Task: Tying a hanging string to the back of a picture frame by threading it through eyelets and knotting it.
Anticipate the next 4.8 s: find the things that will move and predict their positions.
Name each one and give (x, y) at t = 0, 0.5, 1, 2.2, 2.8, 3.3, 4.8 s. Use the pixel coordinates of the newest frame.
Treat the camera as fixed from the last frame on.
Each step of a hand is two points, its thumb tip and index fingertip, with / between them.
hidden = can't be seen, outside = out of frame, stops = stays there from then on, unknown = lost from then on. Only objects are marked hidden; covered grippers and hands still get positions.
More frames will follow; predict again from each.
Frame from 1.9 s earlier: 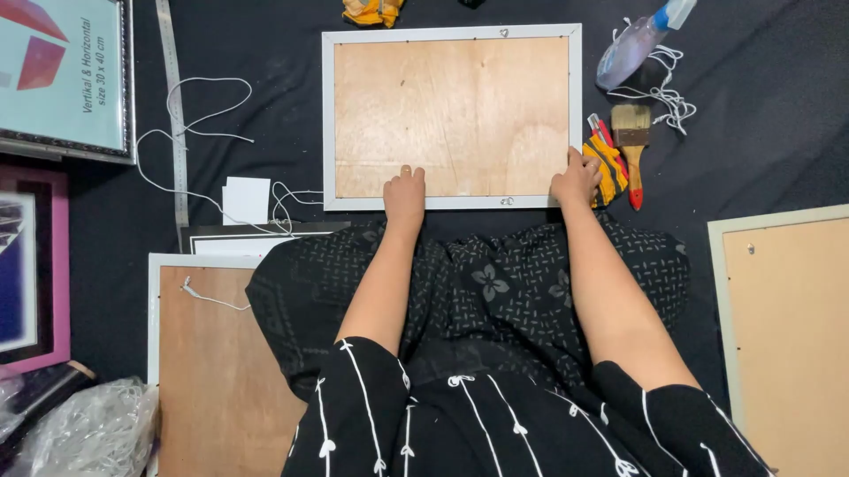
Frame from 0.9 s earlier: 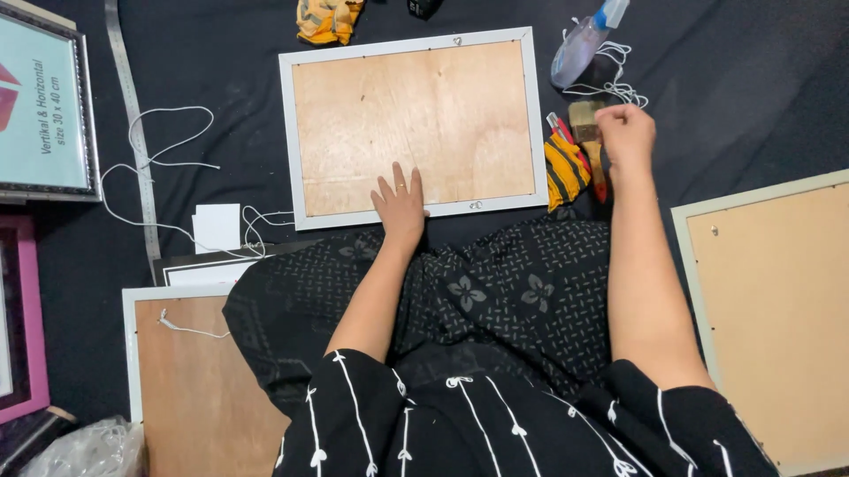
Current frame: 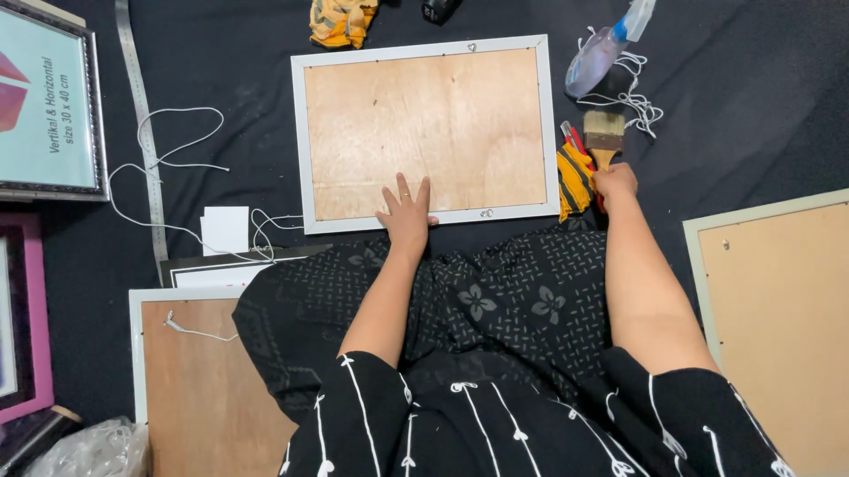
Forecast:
white hanging string: (637, 107) (637, 107) (651, 106) (450, 166) (464, 248) (438, 198) (475, 219)
wooden paintbrush with red tip: (604, 152) (619, 160) stops
left hand: (437, 221)/(425, 180) (437, 222)/(425, 181) (442, 227)/(425, 177) (297, 162)/(309, 172) (362, 212)/(362, 206) (408, 210)/(404, 216) (472, 222)/(472, 216)
right hand: (596, 174)/(604, 175) (611, 182)/(636, 176) (598, 129)/(595, 128) (613, 139)/(600, 139) (559, 205)/(555, 161) (475, 188)/(476, 193) (492, 193)/(491, 186)

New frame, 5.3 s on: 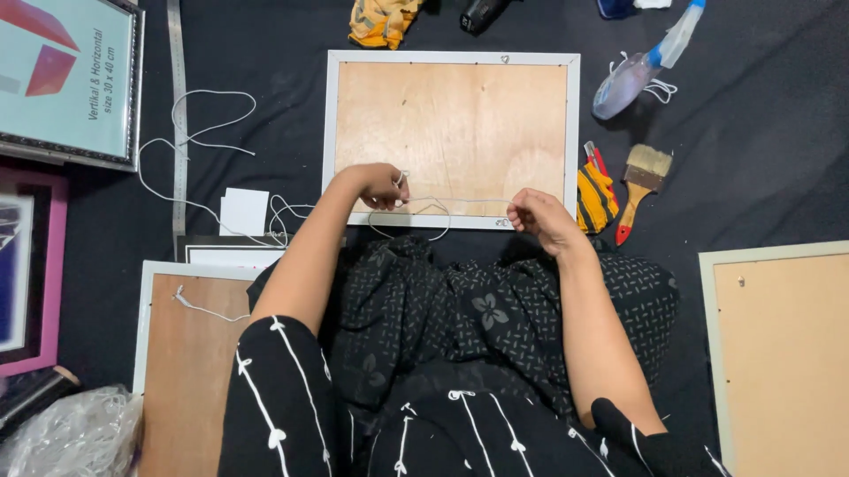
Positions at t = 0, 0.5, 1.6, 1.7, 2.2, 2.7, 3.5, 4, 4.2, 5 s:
white hanging string: (444, 203) (493, 100) (513, 107) (514, 107) (512, 110) (511, 112) (508, 112) (506, 119) (487, 116) (468, 142)
left hand: (403, 198)/(403, 200) (374, 11)/outside (494, 209)/(501, 205) (495, 209)/(502, 205) (496, 205)/(511, 198) (497, 212)/(492, 204) (499, 214)/(494, 204) (487, 195)/(484, 191) (487, 171)/(487, 161) (509, 207)/(489, 196)
right hand: (515, 198)/(511, 204) (553, 162)/(557, 154) (517, 192)/(521, 189) (519, 194)/(522, 191) (520, 204)/(520, 203) (517, 206)/(516, 204) (507, 208)/(507, 202) (503, 199)/(497, 185) (498, 188)/(497, 185) (575, 142)/(568, 136)

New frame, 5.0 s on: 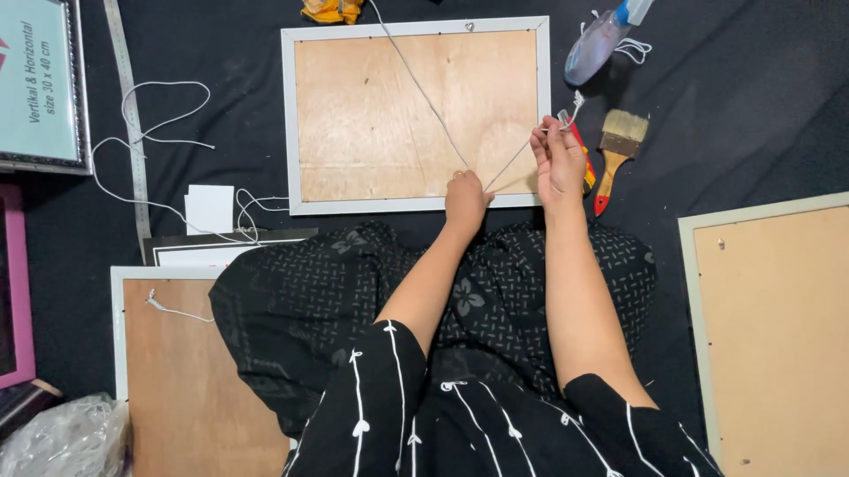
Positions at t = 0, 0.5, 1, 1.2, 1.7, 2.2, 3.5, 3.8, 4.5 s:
left hand: (492, 195)/(471, 185) (484, 193)/(474, 189) (478, 202)/(472, 198) (481, 202)/(477, 199) (482, 188)/(453, 158) (481, 181)/(477, 178) (472, 185)/(470, 180) (480, 195)/(476, 191) (475, 188)/(470, 187)
right hand: (555, 125)/(549, 119) (543, 144)/(557, 122) (482, 197)/(483, 191) (484, 198)/(487, 193) (479, 177)/(481, 174) (477, 170)/(478, 167) (464, 173)/(473, 174) (469, 159)/(477, 160) (478, 178)/(475, 169)

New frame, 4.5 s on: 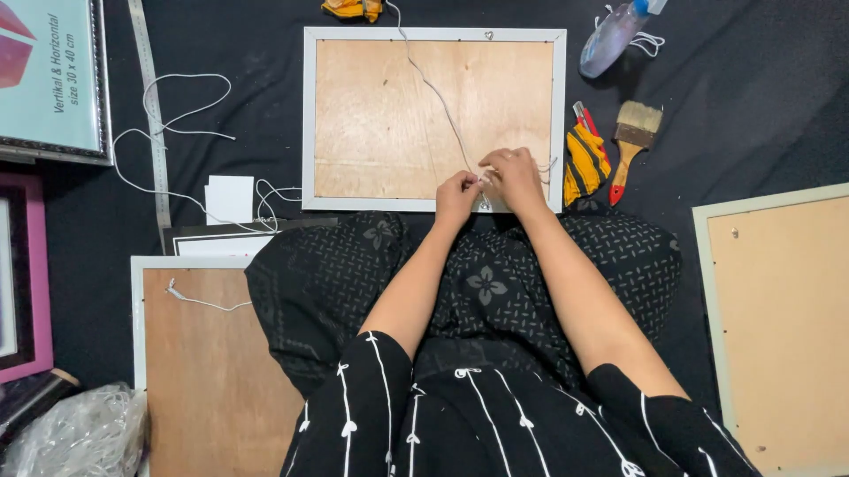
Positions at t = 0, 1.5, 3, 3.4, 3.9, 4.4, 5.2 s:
left hand: (483, 186)/(478, 185) (471, 188)/(471, 184) (464, 184)/(466, 185) stops
right hand: (486, 176)/(483, 167) (473, 207)/(477, 198) (477, 194)/(476, 184) (472, 188)/(475, 185) stops

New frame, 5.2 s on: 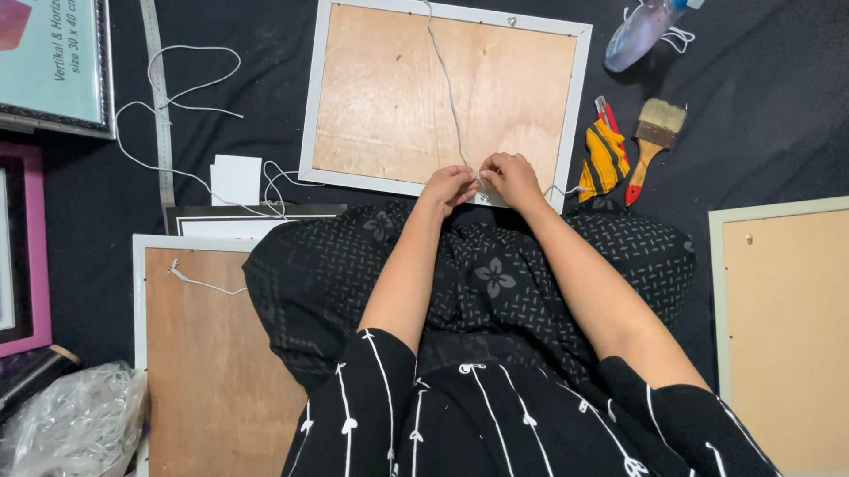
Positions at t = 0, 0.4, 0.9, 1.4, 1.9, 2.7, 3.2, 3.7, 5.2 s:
right hand: (482, 175)/(486, 172) (482, 177)/(485, 173) (481, 192)/(474, 185) (483, 191)/(485, 183) (493, 167)/(495, 172) (482, 185)/(484, 181) (480, 181)/(486, 175) (478, 186)/(477, 184) (497, 167)/(501, 147)

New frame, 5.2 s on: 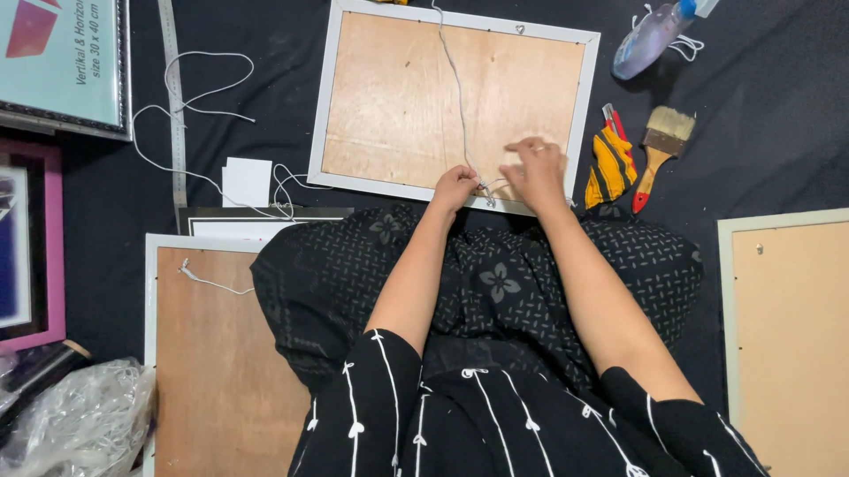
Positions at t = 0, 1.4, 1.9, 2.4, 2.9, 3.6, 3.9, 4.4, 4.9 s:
right hand: (503, 169)/(507, 149) (484, 189)/(483, 184) (480, 203)/(483, 192) (485, 186)/(489, 189) (499, 174)/(504, 184) (489, 189)/(488, 183) (486, 184)/(490, 181) (483, 188)/(485, 184) (480, 199)/(482, 193)

